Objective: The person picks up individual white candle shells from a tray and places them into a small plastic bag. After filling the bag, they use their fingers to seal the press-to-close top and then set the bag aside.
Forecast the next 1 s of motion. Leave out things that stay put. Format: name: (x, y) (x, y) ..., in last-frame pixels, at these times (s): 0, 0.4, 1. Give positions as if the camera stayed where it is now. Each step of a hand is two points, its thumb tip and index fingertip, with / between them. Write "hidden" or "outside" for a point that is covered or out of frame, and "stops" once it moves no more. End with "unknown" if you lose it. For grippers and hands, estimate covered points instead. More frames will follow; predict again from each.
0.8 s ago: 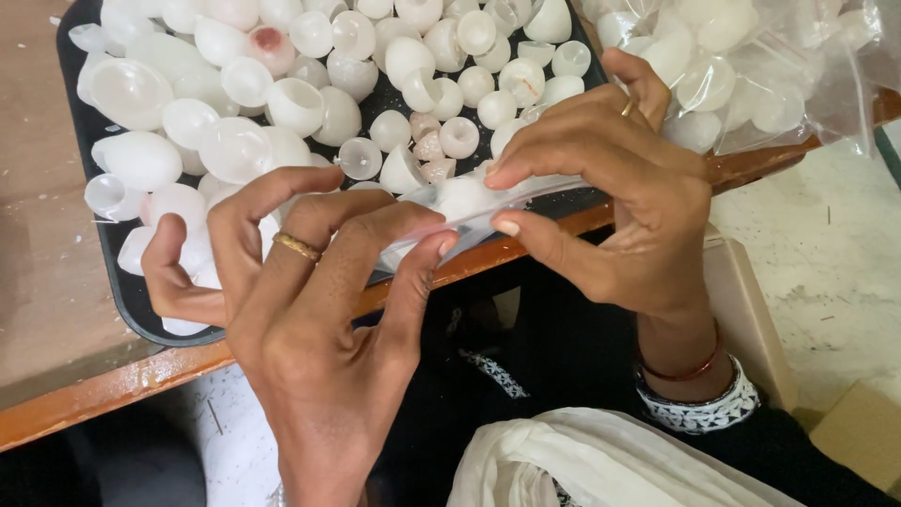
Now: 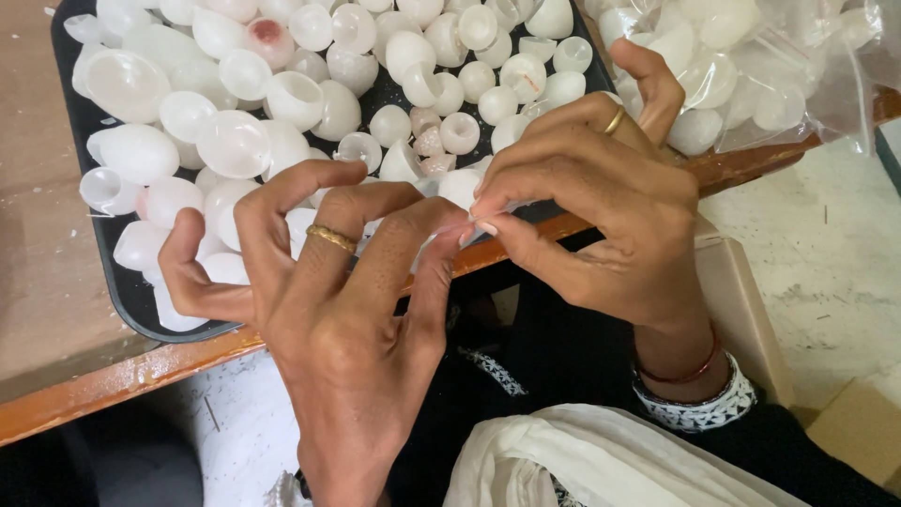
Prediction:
left hand: (463, 228)/(454, 215) (450, 227)/(425, 225) (443, 236)/(426, 235)
right hand: (475, 214)/(490, 213) (492, 202)/(506, 197) (454, 230)/(471, 212)

